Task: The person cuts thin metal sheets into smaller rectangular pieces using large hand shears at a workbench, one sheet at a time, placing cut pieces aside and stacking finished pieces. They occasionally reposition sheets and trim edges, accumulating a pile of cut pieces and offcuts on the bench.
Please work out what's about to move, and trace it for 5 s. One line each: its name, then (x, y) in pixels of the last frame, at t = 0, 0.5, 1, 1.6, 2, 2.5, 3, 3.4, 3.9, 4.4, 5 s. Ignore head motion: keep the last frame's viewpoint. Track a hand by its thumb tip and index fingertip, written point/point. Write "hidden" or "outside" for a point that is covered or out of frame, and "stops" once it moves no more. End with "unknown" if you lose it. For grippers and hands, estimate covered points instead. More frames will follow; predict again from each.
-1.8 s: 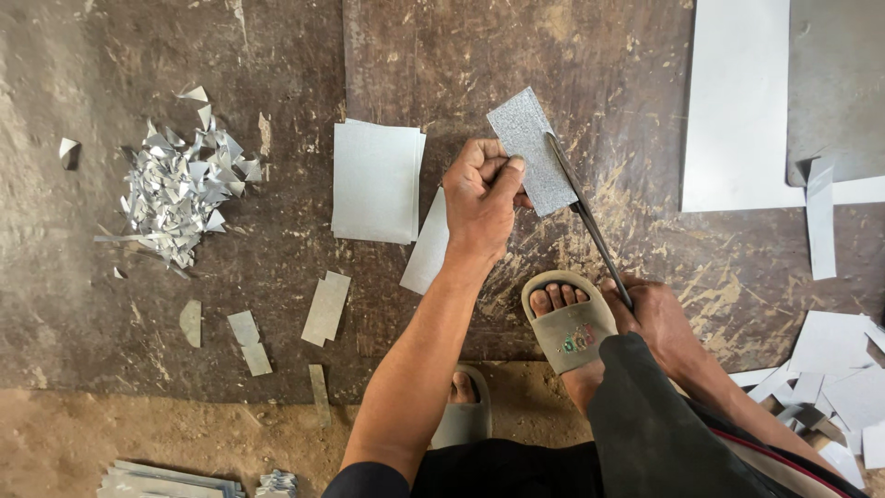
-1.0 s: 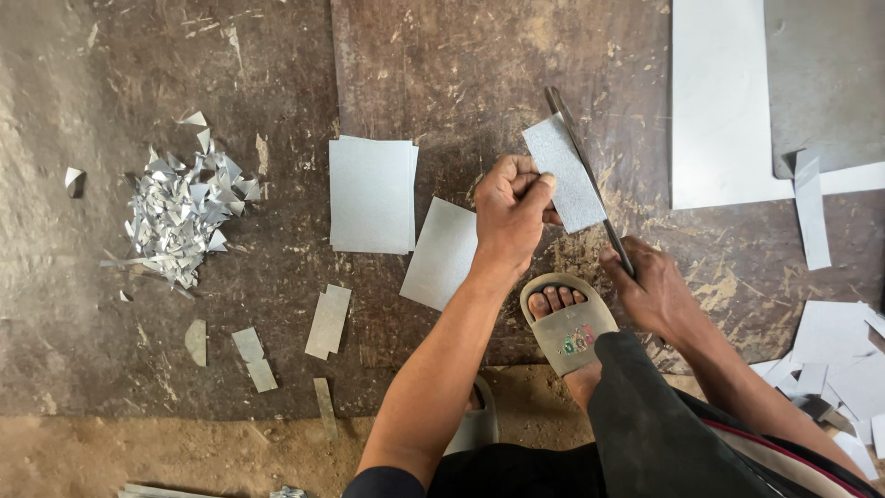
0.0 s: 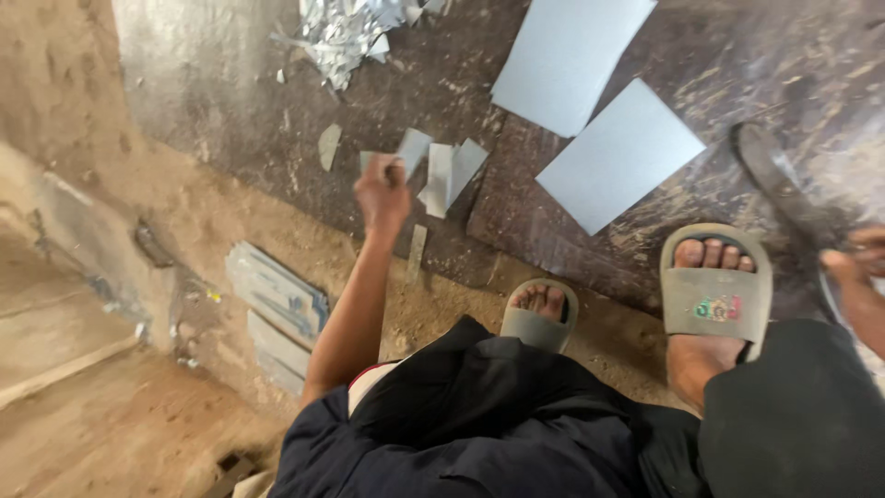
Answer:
small rectangular metal template: hidden (679, 184) (720, 183) (710, 150) (825, 166) (787, 232) (685, 185) (688, 204) (734, 195) (785, 198) outside
single rectangular metal sheet: (570, 53) (570, 53) (517, 30) (559, 93) (733, 135) (716, 211) (575, 38) stops
pair of rectangular metal sheets: hidden hidden outside outside (556, 48) (446, 40) (433, 112) (609, 155) (589, 135) (657, 108) outside
left hand: (399, 159)/(396, 156) (606, 136)/(591, 118) (526, 65)/outside (540, 111)/(525, 98) (553, 78)/(499, 18) (424, 91)/(416, 69) (405, 152)/(413, 148) (528, 178)/(535, 165) (542, 151)/(524, 118) (651, 229)/(672, 174) (611, 152)/(645, 116)
right hand: (804, 261)/(838, 236) (673, 192)/(668, 189) (673, 189)/(689, 206) (680, 154)/(653, 177) (755, 171)/(761, 166) (741, 230)/(752, 241) (653, 200)/(672, 213) (653, 209)/(661, 208) (691, 211)/(715, 223) (741, 205)/(754, 210) outside

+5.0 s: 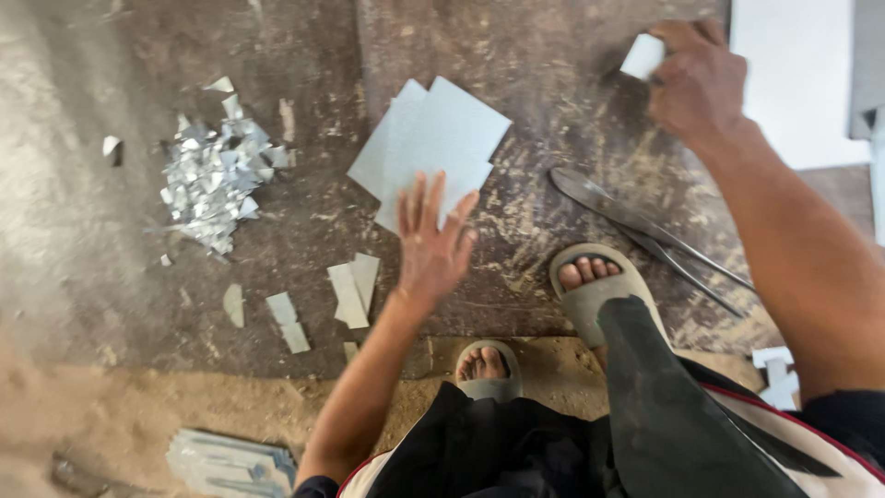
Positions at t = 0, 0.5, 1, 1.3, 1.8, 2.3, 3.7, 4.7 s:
small rectangular metal template: (643, 57) (484, 63) (586, 186) (601, 202) (610, 192) (622, 179) hidden hidden
pair of rectangular metal sheets: (442, 149) (403, 161) (414, 171) (404, 203) (418, 262) (617, 304) (584, 113) (587, 71)
left hand: (469, 227)/(477, 195) (422, 221)/(389, 196) (430, 182)/(373, 142) (450, 198)/(384, 153) (418, 194)/(411, 179) (524, 172)/(531, 150) (539, 118)/(531, 92) (545, 117)/(534, 89)
right hand: (665, 85)/(664, 81) (482, 106)/(493, 91) (561, 207)/(581, 203) (572, 212)/(586, 210) (637, 209)/(634, 219) (624, 196)/(635, 162) (617, 125)/(601, 104) (618, 111)/(611, 94)

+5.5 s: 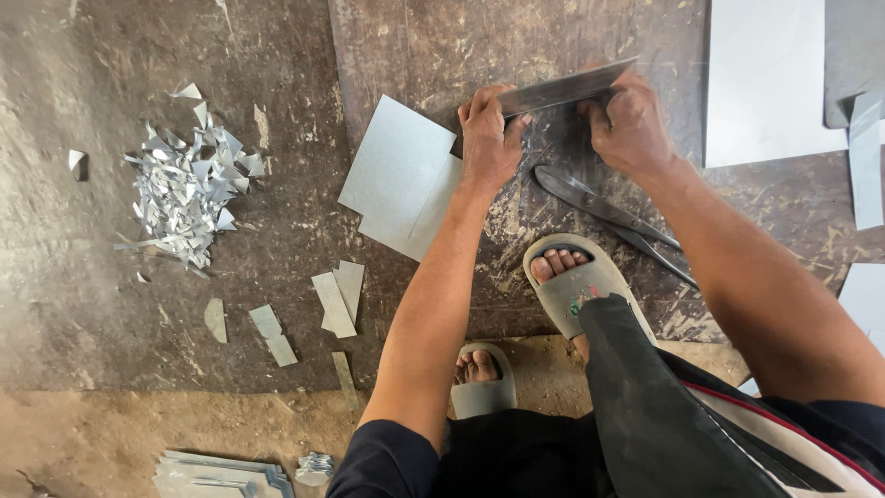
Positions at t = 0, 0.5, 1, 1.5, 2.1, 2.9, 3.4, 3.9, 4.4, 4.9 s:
large metal hand shears: (611, 219) (611, 219) (611, 219) (611, 219) (639, 231) (615, 173) (578, 113) (535, 81) (529, 74) (509, 78)
small rectangular metal template: hidden hidden (536, 109) (524, 137) (454, 153) (420, 50) outside outside outside (429, 2)
pair of rectangular metal sheets: (564, 90) (570, 107) (606, 45) (583, 74) (495, 90) outside outside outside outside outside
left hand: (525, 117)/(515, 92) (525, 119)/(524, 109) (527, 116)/(508, 91) (514, 130)/(514, 135) (447, 145)/(447, 145) (411, 37)/(407, 47) outside outside outside outside/(407, 14)
right hand: (598, 109)/(591, 105) (605, 113)/(593, 111) (573, 130)/(576, 123) (579, 174)/(592, 160) (674, 288)/(693, 288) (651, 234)/(648, 239) (590, 170)/(575, 170) (550, 150)/(543, 149) (546, 140)/(548, 156) (537, 150)/(540, 168)

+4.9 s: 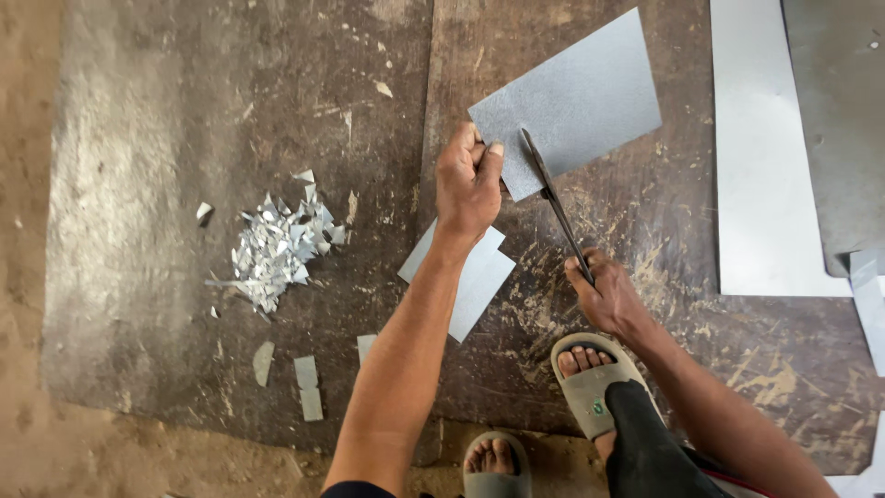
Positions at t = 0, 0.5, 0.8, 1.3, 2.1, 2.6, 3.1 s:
large metal hand shears: (555, 205) (554, 207) (549, 206) (549, 209) (538, 207) (621, 304) (610, 291)
small rectangular metal template: (505, 149) (515, 166) (513, 171) (525, 195) (520, 211) (403, 303) (356, 351)
pair of rectangular metal sheets: (570, 104) (569, 124) (563, 130) (581, 153) (576, 157) (577, 182) (577, 182)
narrow cut metal strips: hidden hidden hidden hidden hidden (403, 303) (357, 353)
left hand: (499, 146)/(489, 154) (503, 160)/(494, 169) (506, 164)/(495, 176) (516, 190)/(514, 198) (512, 205)/(514, 205) (396, 295)/(400, 285) (342, 348)/(340, 340)
right hand: (573, 262)/(574, 277) (570, 262)/(571, 275) (563, 257)/(573, 277) (565, 263)/(567, 277) (553, 261)/(570, 288) (645, 338)/(678, 341) (651, 359)/(670, 346)

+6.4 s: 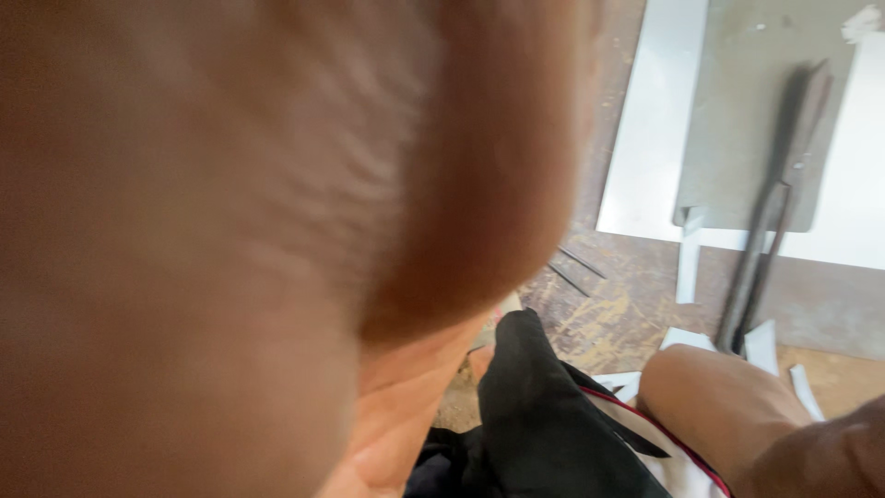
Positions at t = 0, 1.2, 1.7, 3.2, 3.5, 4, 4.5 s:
pair of rectangular metal sheets: (489, 84) (489, 84) (489, 84) (504, 112) (515, 123) (502, 147) (497, 141)
left hand: (303, 266)/(330, 171) (283, 236)/(309, 174) (78, 225)/(97, 141) (454, 199)/(456, 171) (419, 172)/(409, 140) (464, 176)/(460, 156) (472, 136)/(471, 123)
right hand: outside (802, 476)/(783, 441) (645, 189)/(638, 185) (512, 147)/(534, 119) (526, 106)/(546, 86) (509, 193)/(508, 188) (518, 149)/(513, 148)

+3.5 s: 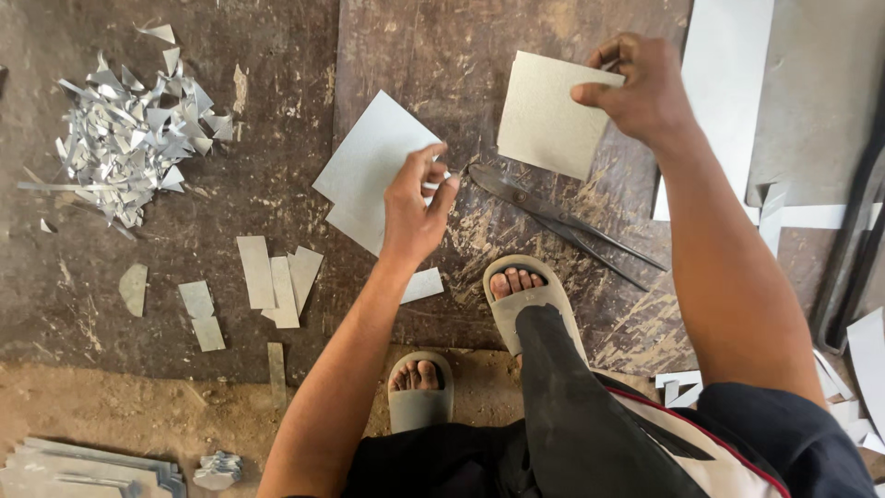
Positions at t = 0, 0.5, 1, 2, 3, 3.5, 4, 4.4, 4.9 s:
small rectangular metal template: (412, 288) (412, 288) (412, 288) (412, 288) (471, 167) (495, 166) (493, 171) (498, 172) (437, 157)
pair of rectangular metal sheets: (556, 115) (542, 144) (538, 138) (533, 128) (547, 128) (539, 146) (535, 153) (538, 156) (469, 132)
left hand: (456, 177)/(443, 145) (504, 175)/(498, 153) (509, 132)/(507, 119) (503, 127)/(488, 100) (473, 167)/(465, 168) (489, 163)/(488, 158) (488, 167)/(487, 160) (494, 168)/(493, 158) (431, 160)/(431, 166)
right hand: (567, 92)/(589, 66) (554, 189)/(552, 182) (561, 140)/(555, 138) (559, 137)/(553, 136) (557, 165)/(560, 160) (553, 184)/(554, 197) (549, 193)/(551, 211) (547, 195)/(550, 221) (587, 266)/(605, 259)

